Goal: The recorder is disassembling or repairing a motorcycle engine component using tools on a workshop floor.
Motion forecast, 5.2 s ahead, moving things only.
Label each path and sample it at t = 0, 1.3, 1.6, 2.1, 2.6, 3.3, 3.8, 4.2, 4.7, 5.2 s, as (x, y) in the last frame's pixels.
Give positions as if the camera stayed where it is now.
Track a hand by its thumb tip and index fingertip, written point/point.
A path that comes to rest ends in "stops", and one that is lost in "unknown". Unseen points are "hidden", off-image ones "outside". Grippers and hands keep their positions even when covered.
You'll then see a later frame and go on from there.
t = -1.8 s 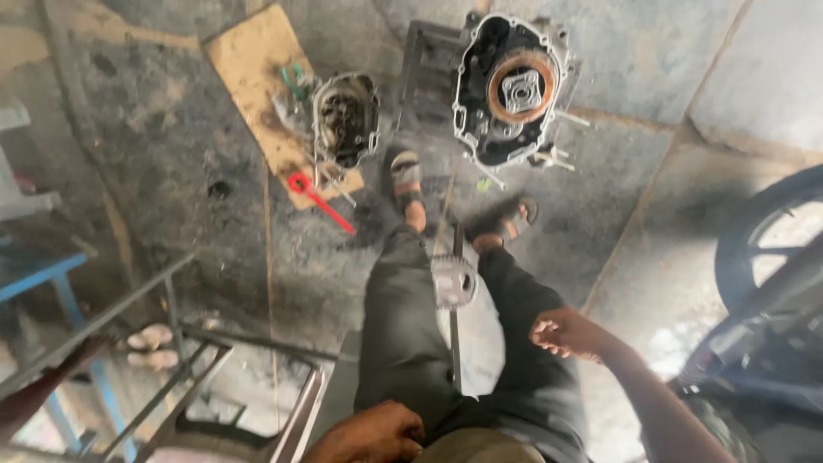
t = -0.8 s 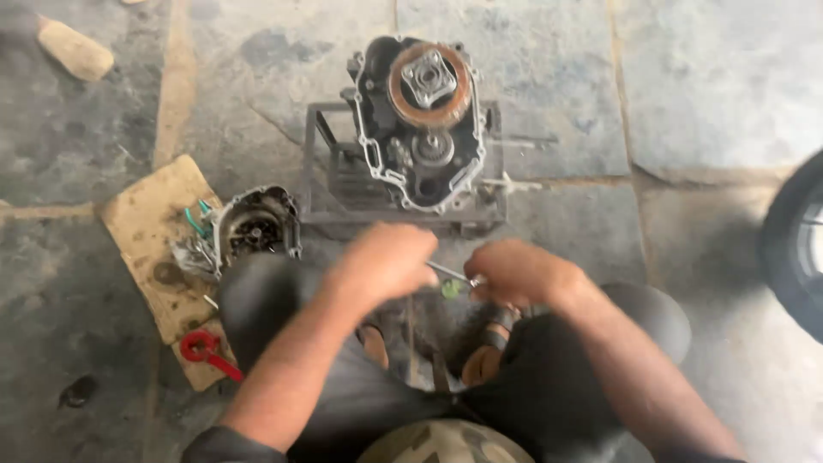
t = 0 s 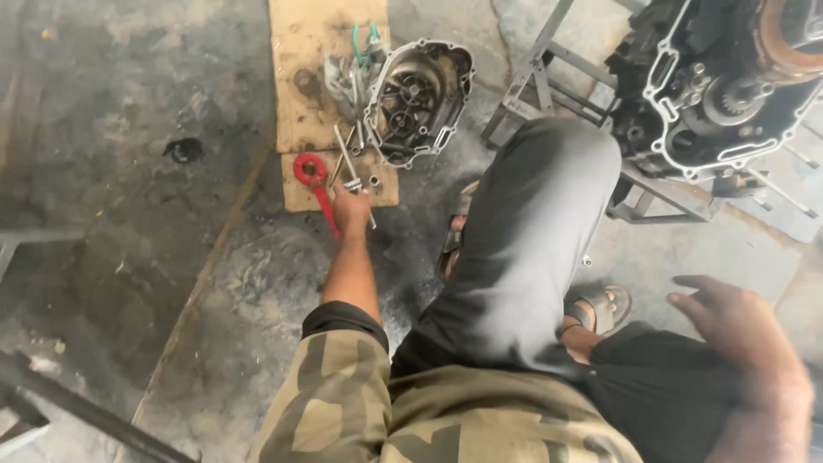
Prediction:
steel T-handle socket wrench: (355, 183) (430, 116) outside (748, 243) (764, 222) outside outside outside outside outside
left hand: (363, 187)/(341, 184) (464, 160)/(434, 110) outside (740, 245)/(738, 200) (760, 232)/(731, 211) (690, 296)/(699, 250) (704, 287)/(723, 250) (704, 288)/(723, 241) (705, 289)/(719, 247) outside
right hand: (677, 293)/(683, 278) (706, 294)/(705, 256) outside (773, 233)/(746, 216) (779, 216)/(751, 202) outside outside outside outside outside

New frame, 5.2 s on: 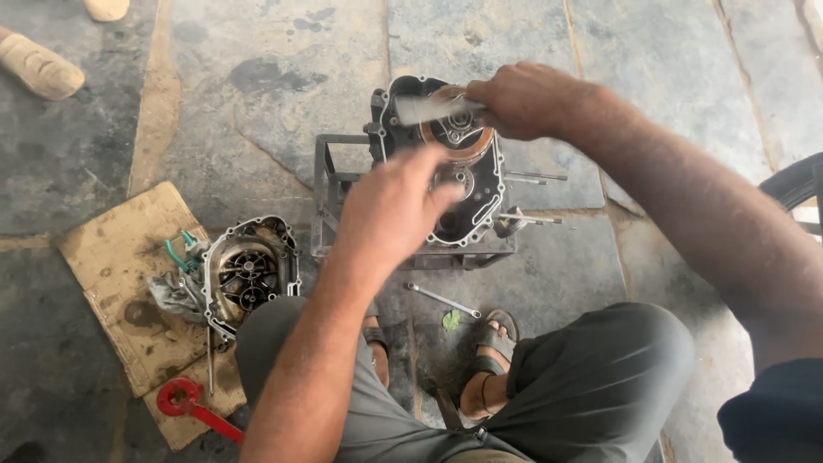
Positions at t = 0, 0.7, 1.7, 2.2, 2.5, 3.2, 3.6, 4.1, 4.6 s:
steel T-handle socket wrench: (486, 103) (500, 106) (492, 108) (492, 108) (476, 98) (478, 84) (479, 94) (482, 93) (484, 84)
left hand: (464, 191)/(443, 160) (469, 144)/(457, 145) (454, 120)/(440, 100) (448, 134)/(427, 136) (421, 100)/(390, 67) (415, 92)/(390, 73) (417, 94)/(390, 74) (399, 77)/(361, 46) (392, 73)/(361, 51)
right hand: (477, 116)/(483, 113) (487, 124)/(482, 127) (483, 119)/(485, 123) (488, 119)/(479, 123) (473, 115)/(481, 101) (479, 99)/(449, 103) (442, 101)/(460, 74) (475, 104)/(470, 99) (468, 99)/(474, 100)

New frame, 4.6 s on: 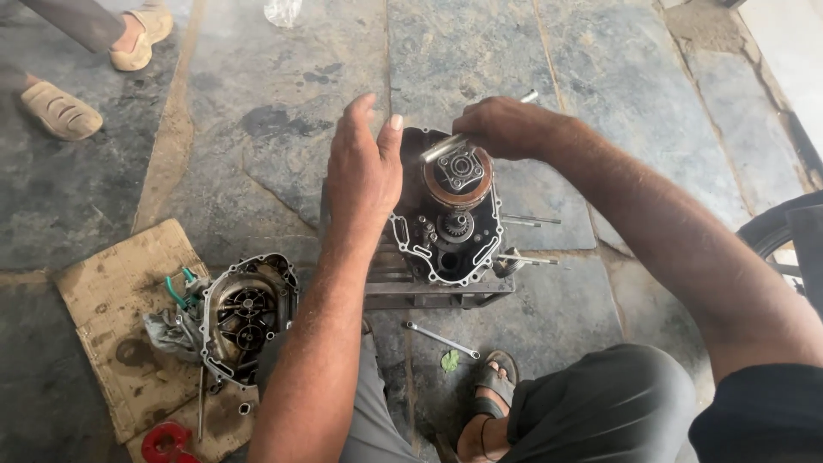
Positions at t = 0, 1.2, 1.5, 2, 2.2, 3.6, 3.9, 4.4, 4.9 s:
steel T-handle socket wrench: (478, 127) (482, 140) (489, 134) (456, 145) (456, 144) (457, 162) (471, 168) (464, 171) (469, 161)
left hand: (396, 117)/(365, 96) (432, 150)/(403, 121) (420, 125)/(375, 93) (343, 102)/(301, 76) (345, 97)/(307, 73) (353, 106)/(325, 76) stops
right hand: (463, 140)/(469, 141) (457, 146)/(473, 137) (468, 132)/(473, 137) (451, 160)/(448, 158) (447, 162)/(432, 166) (452, 174)/(457, 174) (443, 168)/(459, 149) (449, 186)/(447, 182) (457, 184)/(452, 176)

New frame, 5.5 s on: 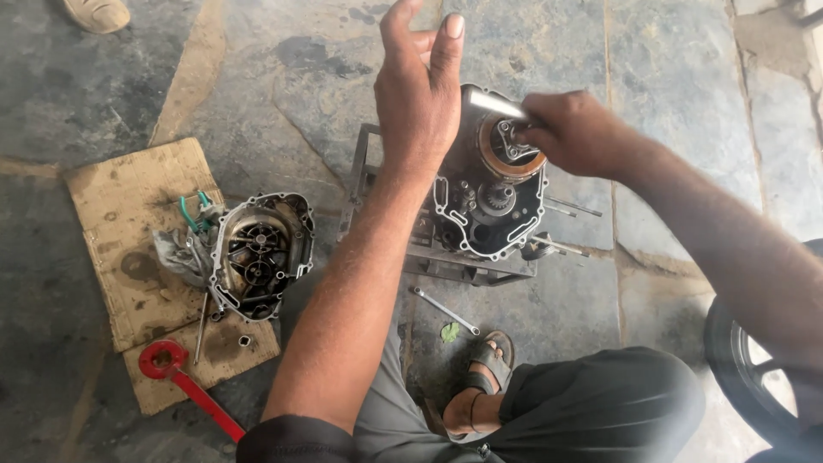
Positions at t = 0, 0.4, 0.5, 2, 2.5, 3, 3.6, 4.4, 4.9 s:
steel T-handle socket wrench: (540, 120) (538, 137) (524, 131) (554, 126) (530, 104) (537, 99) (532, 104) (536, 114) (534, 121)
left hand: (456, 31)/(421, 1) (460, 32)/(427, 6) (466, 33)/(431, 9) (466, 43)/(427, 10) (462, 32)/(426, 2) (462, 38)/(426, 11) (469, 36)/(432, 10) (462, 36)/(428, 13) (475, 38)/(436, 10)
right hand: (520, 137)/(529, 129) (516, 151)/(523, 158) (509, 167)/(504, 164) (523, 124)/(530, 125) (512, 124)/(519, 110) (526, 133)/(502, 118) (509, 129)/(519, 106) (524, 133)/(505, 127) (501, 108)/(520, 89)

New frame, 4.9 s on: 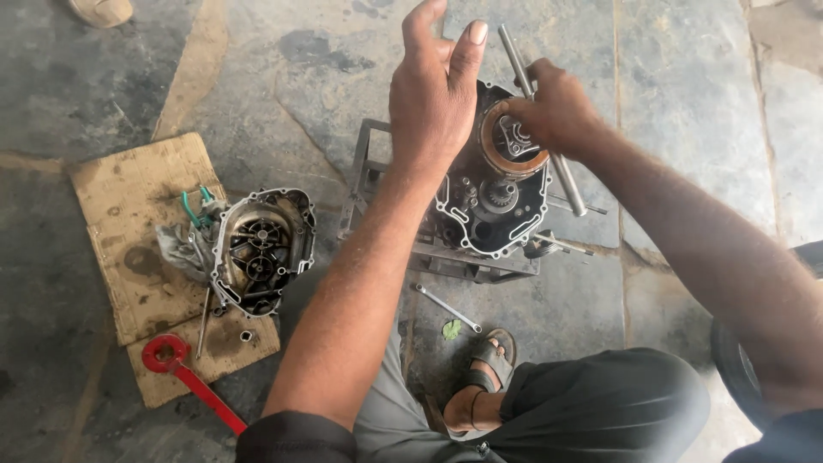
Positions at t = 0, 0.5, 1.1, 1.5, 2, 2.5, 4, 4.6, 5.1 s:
steel T-handle socket wrench: (540, 120) (546, 112) (540, 120) (569, 97) (565, 97) (561, 107) (570, 116) (580, 125) (584, 133)
left hand: (481, 36)/(440, 5) (479, 35)/(436, 10) (483, 28)/(442, 16) (477, 33)/outside (480, 36)/(444, 11) (484, 44)/(449, 8) (488, 46)/(445, 9) (489, 51)/(450, 13) (487, 56)/(452, 18)
right hand: (506, 106)/(527, 86) (526, 128)/(524, 125) (510, 103)/(528, 76) (548, 111)/(558, 98) (546, 119)/(534, 111) (528, 91)/(553, 72) (534, 105)/(559, 87) (550, 141)/(551, 144) (550, 134)/(573, 122)

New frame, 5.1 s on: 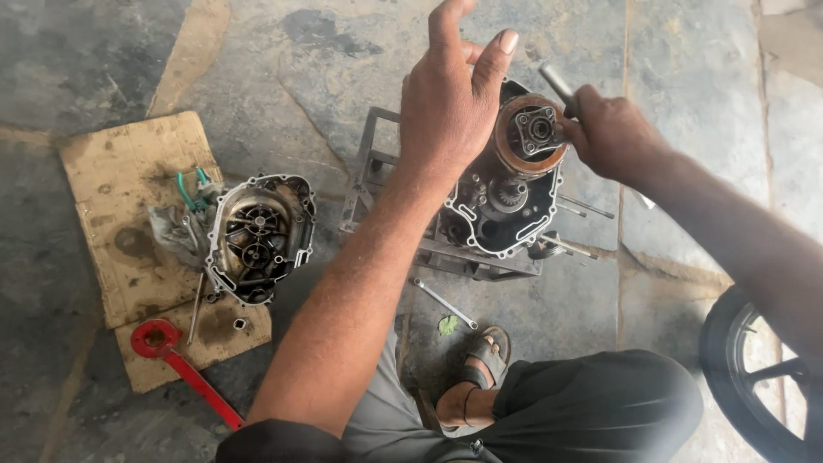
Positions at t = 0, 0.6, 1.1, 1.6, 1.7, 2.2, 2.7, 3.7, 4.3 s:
steel T-handle socket wrench: (592, 129) (577, 144) (588, 126) (594, 110) (593, 109) (558, 115) (572, 134) (593, 126) (569, 117)
left hand: (509, 44)/outside (518, 38)/outside (516, 36)/outside (519, 39)/outside (517, 49)/(482, 14) (538, 99)/(525, 58) (544, 90)/(539, 93) (497, 35)/(470, 28) (510, 40)/(483, 27)
right hand: (558, 129)/(581, 117) (544, 129)/(556, 123) (573, 139)/(572, 126) (581, 136)/(559, 140) (578, 134)/(558, 138) (533, 125)/(547, 90) (560, 144)/(557, 129) (564, 140)/(564, 135) (552, 140)/(557, 136)

